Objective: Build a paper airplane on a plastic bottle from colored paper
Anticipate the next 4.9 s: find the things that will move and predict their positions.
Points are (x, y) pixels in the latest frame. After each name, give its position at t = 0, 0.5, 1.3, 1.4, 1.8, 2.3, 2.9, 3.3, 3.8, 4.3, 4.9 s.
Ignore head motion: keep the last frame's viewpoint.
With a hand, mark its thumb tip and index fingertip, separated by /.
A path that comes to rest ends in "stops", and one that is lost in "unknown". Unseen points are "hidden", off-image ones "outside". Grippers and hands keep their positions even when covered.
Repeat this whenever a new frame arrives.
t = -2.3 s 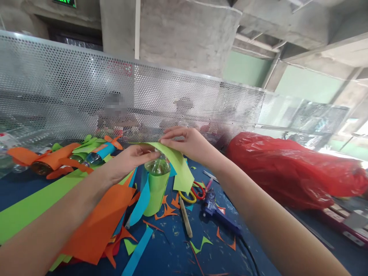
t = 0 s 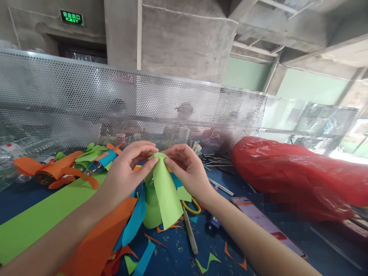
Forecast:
green paper strip: (164, 182) (160, 179) (160, 177) (160, 177) (160, 177) (162, 176) (161, 177) (159, 177) (159, 177) (157, 177) (160, 171)
left hand: (155, 158)/(157, 151) (158, 158)/(159, 156) (156, 160)/(157, 152) (157, 160)/(158, 152) (155, 161)/(157, 151) (155, 162)/(156, 159) (153, 160)/(155, 154) (153, 160)/(156, 158) (153, 157)/(154, 157) (158, 159)/(155, 157) (142, 153)/(144, 142)

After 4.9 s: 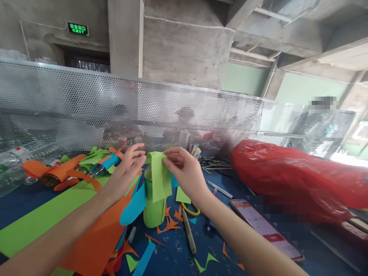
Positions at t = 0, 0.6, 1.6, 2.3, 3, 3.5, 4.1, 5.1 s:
green paper strip: (159, 172) (192, 153) (179, 253) (172, 253) (174, 247) (175, 252) (175, 257) (173, 258)
green bottle airplane with blue wings: (154, 202) (157, 197) (148, 173) (149, 179) stops
beige pen: (189, 232) (189, 232) hidden hidden (190, 219) (190, 219) (195, 233) (192, 237)
left hand: (143, 156)/(145, 146) (163, 175)/(159, 153) (145, 186)/(159, 188) (143, 208)/(147, 206) outside/(175, 267) outside/(178, 258) outside/(178, 261) outside/(177, 265)
right hand: (165, 160)/(164, 155) (197, 161)/(192, 146) (180, 235)/(164, 220) (171, 231)/(176, 237) (189, 215)/(177, 214) (180, 210)/(180, 215) (178, 227)/(185, 232) (175, 232)/(181, 236)

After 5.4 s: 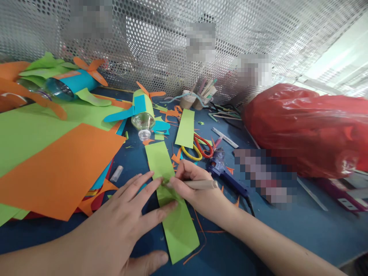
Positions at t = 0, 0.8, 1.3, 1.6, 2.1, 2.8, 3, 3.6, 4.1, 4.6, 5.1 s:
beige pen: (193, 185) (196, 184) (199, 179) (200, 178) (196, 178) (196, 175) (194, 176) (193, 178) (193, 179) (191, 178) (188, 176)
left hand: (163, 257)/(176, 206) (161, 253)/(177, 204) (160, 251)/(176, 205) (160, 254)/(175, 207) (162, 252)/(174, 206) (160, 264)/(179, 211) (160, 263)/(179, 210) (162, 265)/(177, 211) (162, 263)/(178, 212) (161, 260)/(180, 211) (163, 258)/(181, 211)
right hand: (171, 178)/(180, 183) (171, 184)/(181, 187) (180, 180)/(187, 183) (179, 175)/(188, 179) (175, 174)/(184, 178) (178, 163)/(190, 172) (176, 167)/(188, 175) (175, 168)/(187, 178) (173, 170)/(186, 180) (171, 170)/(183, 179) (168, 168)/(180, 175)

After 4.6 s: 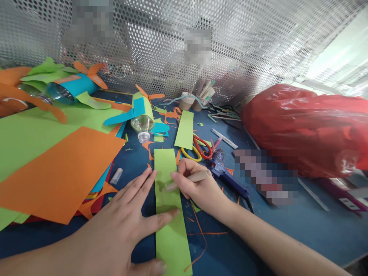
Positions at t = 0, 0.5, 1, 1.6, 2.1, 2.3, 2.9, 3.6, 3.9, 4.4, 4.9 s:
green paper strip: (170, 202) (169, 202) (169, 203) (169, 203) (169, 202) (169, 203) (170, 203) (165, 188) (165, 190) stops
beige pen: (190, 179) (187, 178) (187, 173) (191, 170) (196, 172) (197, 174) (198, 180) (203, 166) (206, 173) (193, 182) (189, 185)
left hand: (160, 263)/(179, 213) (163, 261)/(180, 213) (163, 261)/(181, 212) (161, 260)/(180, 212) (161, 260)/(180, 213) (161, 259)/(179, 213) (159, 256)/(182, 211) (156, 225)/(172, 185) (163, 244)/(163, 210) (163, 242)/(163, 212) (158, 230)/(161, 210)
right hand: (170, 172)/(182, 181) (167, 170)/(179, 177) (170, 164)/(179, 170) (174, 162)/(182, 167) (181, 166)/(188, 170) (182, 169)/(190, 172) (182, 176)/(190, 180) (193, 152)/(193, 161) (190, 155)/(196, 172) (173, 175)/(186, 180) (170, 178)/(182, 184)

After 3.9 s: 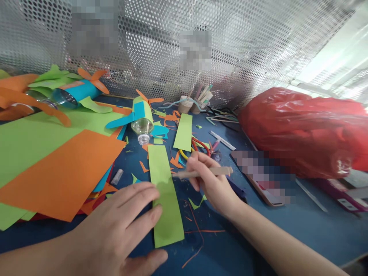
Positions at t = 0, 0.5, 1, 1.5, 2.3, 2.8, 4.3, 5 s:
beige pen: (202, 172) (190, 182) (187, 185) (184, 196) (196, 173) (191, 176) (186, 206) (206, 163)
left hand: (161, 240)/(161, 209) (161, 239)/(161, 210) (156, 227)/(159, 209) (146, 218)/(163, 207) (147, 218)/(158, 212) (148, 216)/(159, 208) (148, 218)/(159, 212) (142, 215)/(158, 203)
right hand: (187, 156)/(193, 172) (172, 175)/(183, 180) (168, 178)/(180, 184) (164, 200)/(179, 196) (180, 165)/(191, 172) (177, 169)/(187, 175) (172, 214)/(184, 208) (198, 151)/(195, 153)

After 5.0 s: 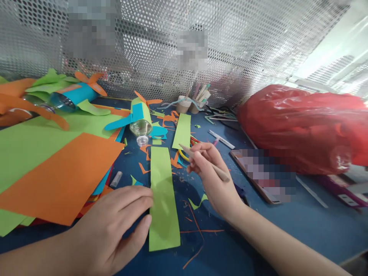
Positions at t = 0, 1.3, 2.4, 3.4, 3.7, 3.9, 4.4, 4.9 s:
green paper strip: (163, 194) (167, 194) (167, 194) (167, 194) (167, 194) (167, 193) (153, 189) (154, 172)
beige pen: (205, 163) (183, 168) (180, 162) (180, 165) (192, 142) (205, 135) (194, 132) hidden
translucent pen cap: (116, 179) hidden (158, 138) (164, 157) (182, 131) (200, 128) (194, 124) hidden
red and yellow scissors: (190, 147) (190, 147) (190, 147) (190, 147) (190, 147) (190, 147) (192, 151) (204, 142)
left hand: (141, 216)/(157, 204) (134, 165)/(143, 159) (160, 133)/(160, 134) (166, 154)/(161, 154) (163, 147)/(159, 147) (169, 164)/(157, 162) (159, 177)/(165, 145) (162, 155)/(167, 151)
right hand: (195, 151)/(193, 153) (189, 155)/(192, 153) (186, 166)/(181, 168) (175, 165)/(171, 171) (196, 148)/(189, 141) (204, 142)/(200, 130) (193, 152)/(191, 144) (200, 161)/(197, 157)

